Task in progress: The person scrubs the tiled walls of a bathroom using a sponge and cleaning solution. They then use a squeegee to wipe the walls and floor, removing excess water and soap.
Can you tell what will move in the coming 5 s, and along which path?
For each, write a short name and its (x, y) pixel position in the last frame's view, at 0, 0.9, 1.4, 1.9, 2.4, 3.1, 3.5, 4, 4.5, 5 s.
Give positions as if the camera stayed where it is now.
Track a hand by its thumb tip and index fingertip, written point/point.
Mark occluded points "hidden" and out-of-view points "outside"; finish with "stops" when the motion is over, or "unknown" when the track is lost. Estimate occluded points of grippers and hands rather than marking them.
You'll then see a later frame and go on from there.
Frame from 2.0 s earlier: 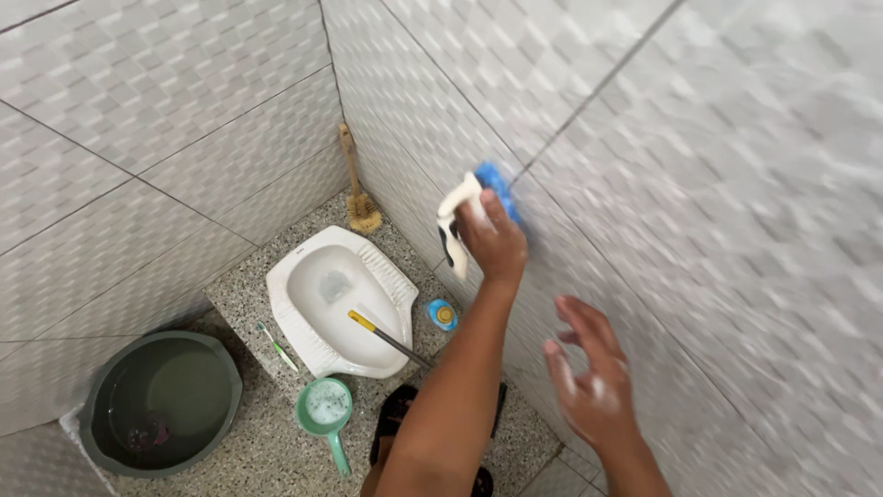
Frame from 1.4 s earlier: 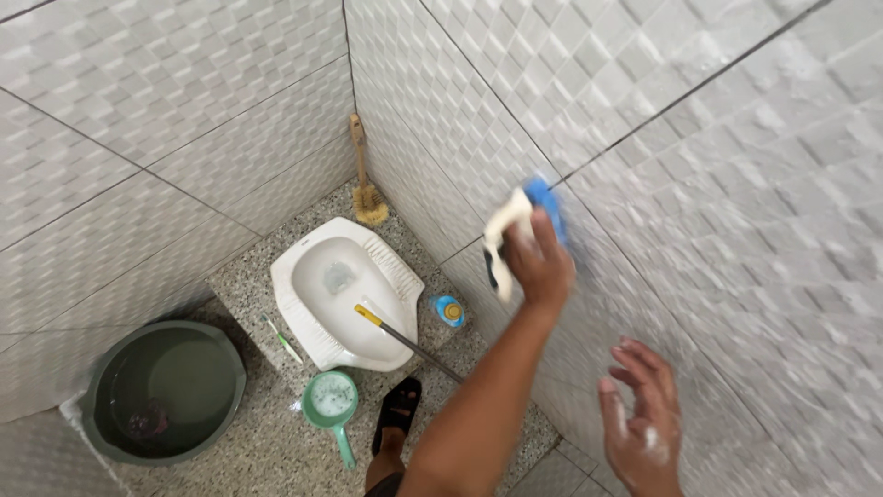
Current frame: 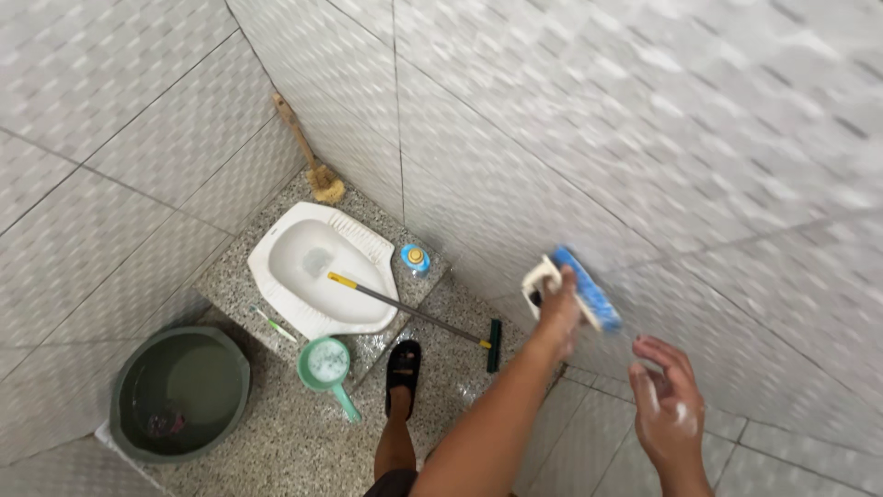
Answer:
blue and white hand scrub brush: (571, 290) (354, 420) (241, 391) (254, 333) (275, 285) (266, 275) stops
left hand: (565, 269)/(551, 276) (351, 431)/(350, 392) (238, 402)/(233, 377) (257, 334)/(237, 318) (285, 285)/(263, 272) (333, 308)/(336, 300) (343, 319)/(345, 317) (369, 323)/(379, 330) (440, 259)/(454, 266) (355, 339)/(362, 346)
right hand: (636, 367)/(637, 348) (389, 404)/(388, 384) (293, 411)/(297, 400) (319, 348)/(321, 342) (315, 303)/(315, 300) (373, 324)/(372, 324) (370, 343)/(365, 342) (383, 336)/(378, 332) (466, 279)/(457, 269) (369, 343)/(366, 342)

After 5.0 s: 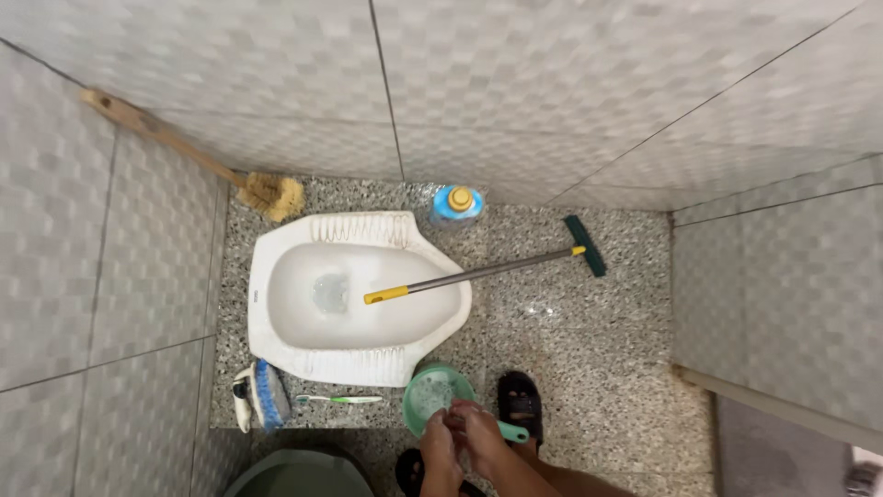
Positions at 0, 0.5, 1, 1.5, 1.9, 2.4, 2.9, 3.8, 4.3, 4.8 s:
blue cleaner bottle with yellow cap: (457, 206) (457, 206) (457, 206) (457, 206) (457, 206) (457, 206) (454, 225) (465, 231) (475, 240) (663, 365)
left hand: (435, 410)/(450, 410) (425, 400)/(438, 392) outside (621, 438)/(616, 416) (514, 453)/(514, 428) (451, 341)/(431, 321) (462, 248)/(437, 213) (471, 247)/(460, 239) (474, 267)/(474, 252) (642, 396)/(639, 372)
right hand: (460, 405)/(453, 404) (454, 391)/(444, 392) outside (697, 493)/(675, 459) (664, 460)/(637, 436) (548, 374)/(532, 368) (462, 248)/(461, 197) (486, 250)/(485, 222) (492, 270)/(500, 236) (648, 399)/(693, 377)

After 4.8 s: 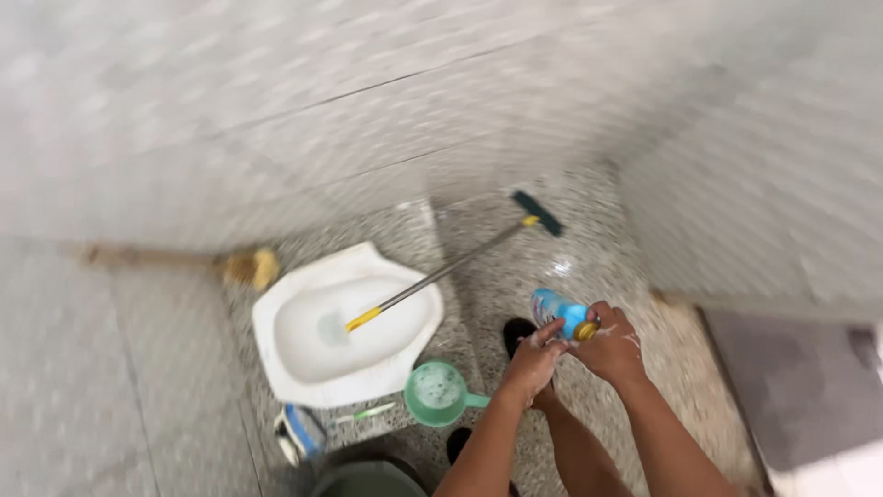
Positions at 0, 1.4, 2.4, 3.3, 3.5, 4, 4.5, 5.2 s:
blue cleaner bottle with yellow cap: (563, 316) outside (853, 467) stops
long-handled green squeegee brush with yellow grip: (448, 268) (448, 268) (448, 268) (448, 268) (435, 275) (477, 275) (565, 302) (639, 239)
left hand: (561, 342)/(560, 323) outside (696, 360)/(692, 337) (399, 313)/(387, 296) (378, 320)/(363, 305) (451, 346)/(447, 346) outside (718, 250)/(727, 275)
right hand: (563, 344)/(591, 317) outside (717, 364)/(733, 345) (455, 331)/(451, 321) (444, 311)/(439, 304) (465, 319)/(462, 313) (581, 368)/(576, 367) (764, 279)/(731, 279)

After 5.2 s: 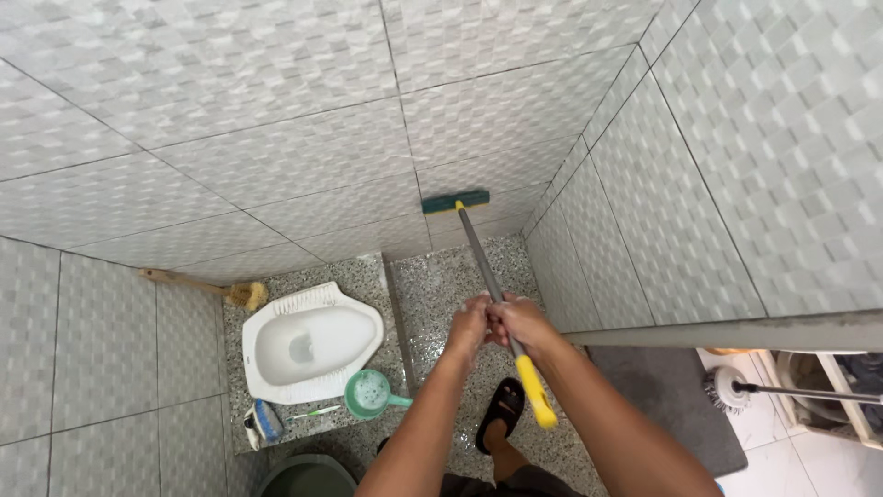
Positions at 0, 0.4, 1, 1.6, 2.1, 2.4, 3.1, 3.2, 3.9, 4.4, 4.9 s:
long-handled green squeegee brush with yellow grip: (493, 287) (493, 296) (467, 271) (511, 254) (578, 232) (613, 226) (626, 233) (613, 249) (510, 269) (466, 292) (396, 291)
left hand: (485, 291)/(497, 304) (486, 276)/(494, 279) (467, 256)/(480, 256) (485, 260)/(489, 256) (535, 261)/(536, 260) (557, 239)/(556, 238) (571, 237)/(578, 233) (567, 230)/(579, 228) (499, 256)/(500, 254) (467, 297)/(474, 294) (423, 244)/(445, 250)
right hand: (484, 302)/(480, 303) (489, 330)/(485, 314) (473, 324)/(480, 292) (515, 312)/(521, 275) (562, 266)/(555, 250) (587, 293)/(583, 260) (597, 291)/(581, 266) (593, 295)/(579, 270) (511, 300)/(503, 291) (468, 315)/(464, 304) (438, 352)/(432, 313)

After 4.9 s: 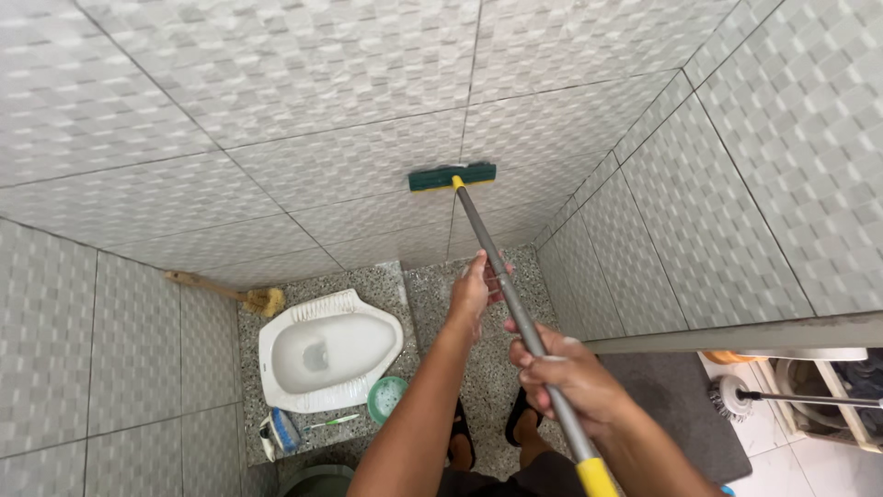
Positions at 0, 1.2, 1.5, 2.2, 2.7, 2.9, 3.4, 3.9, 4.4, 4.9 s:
long-handled green squeegee brush with yellow grip: (519, 315) (468, 320) (481, 332) (396, 347) (367, 344) (366, 354) (374, 360) (350, 352) (374, 348) (384, 335)
left hand: (482, 259)/(502, 266) (453, 325)/(460, 318) (439, 321)/(450, 313) (367, 328)/(379, 325) (372, 330)/(375, 317) (357, 310)/(365, 308) (381, 340)/(390, 345) (359, 347)/(362, 339) (380, 329)/(387, 338) (385, 322)/(391, 324)
right hand: (522, 371)/(506, 330) (457, 338)/(453, 328) (480, 367)/(463, 336) (388, 368)/(387, 345) (348, 366)/(346, 354) (344, 378)/(344, 372) (352, 382)/(358, 370) (363, 317)/(360, 331) (354, 307)/(354, 313) (364, 305)/(368, 310)

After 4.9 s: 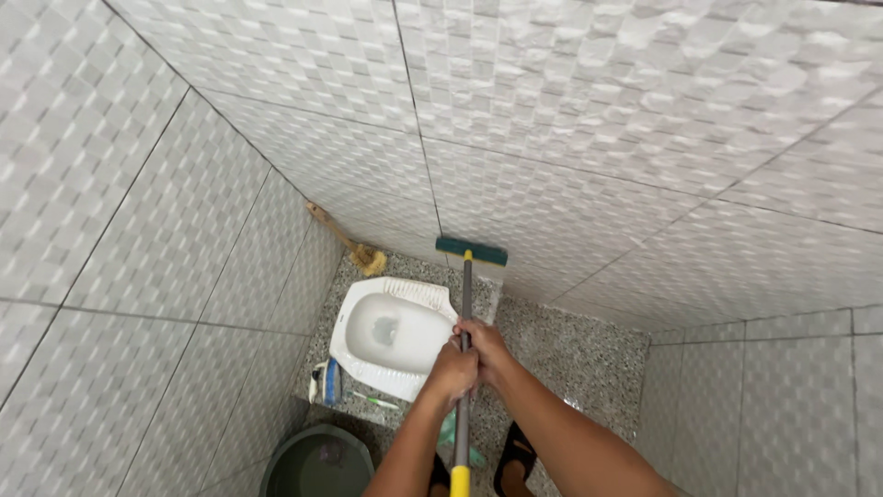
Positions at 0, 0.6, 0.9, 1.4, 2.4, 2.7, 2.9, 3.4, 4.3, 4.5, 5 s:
long-handled green squeegee brush with yellow grip: (465, 359) (492, 369) (503, 375) (548, 381) (571, 405) (630, 418) (660, 414) (721, 436) (827, 469) (800, 469) (667, 447)
left hand: (476, 349)/(479, 353) (503, 377)/(497, 363) (517, 360)/(514, 352) (566, 401)/(558, 374) (598, 445)/(579, 386) outside/(636, 420) outside/(660, 420) (788, 491)/(750, 430) outside/(823, 488) outside/(801, 482) (699, 475)/(682, 424)
right hand: (458, 318)/(458, 325) (485, 349)/(482, 340) (496, 337)/(494, 336) (535, 344)/(531, 331) (553, 358)/(552, 348) (607, 374)/(600, 351) (639, 385)/(632, 350) (681, 383)/(670, 371) (790, 434)/(777, 399) (768, 424)/(757, 397) (656, 406)/(647, 394)

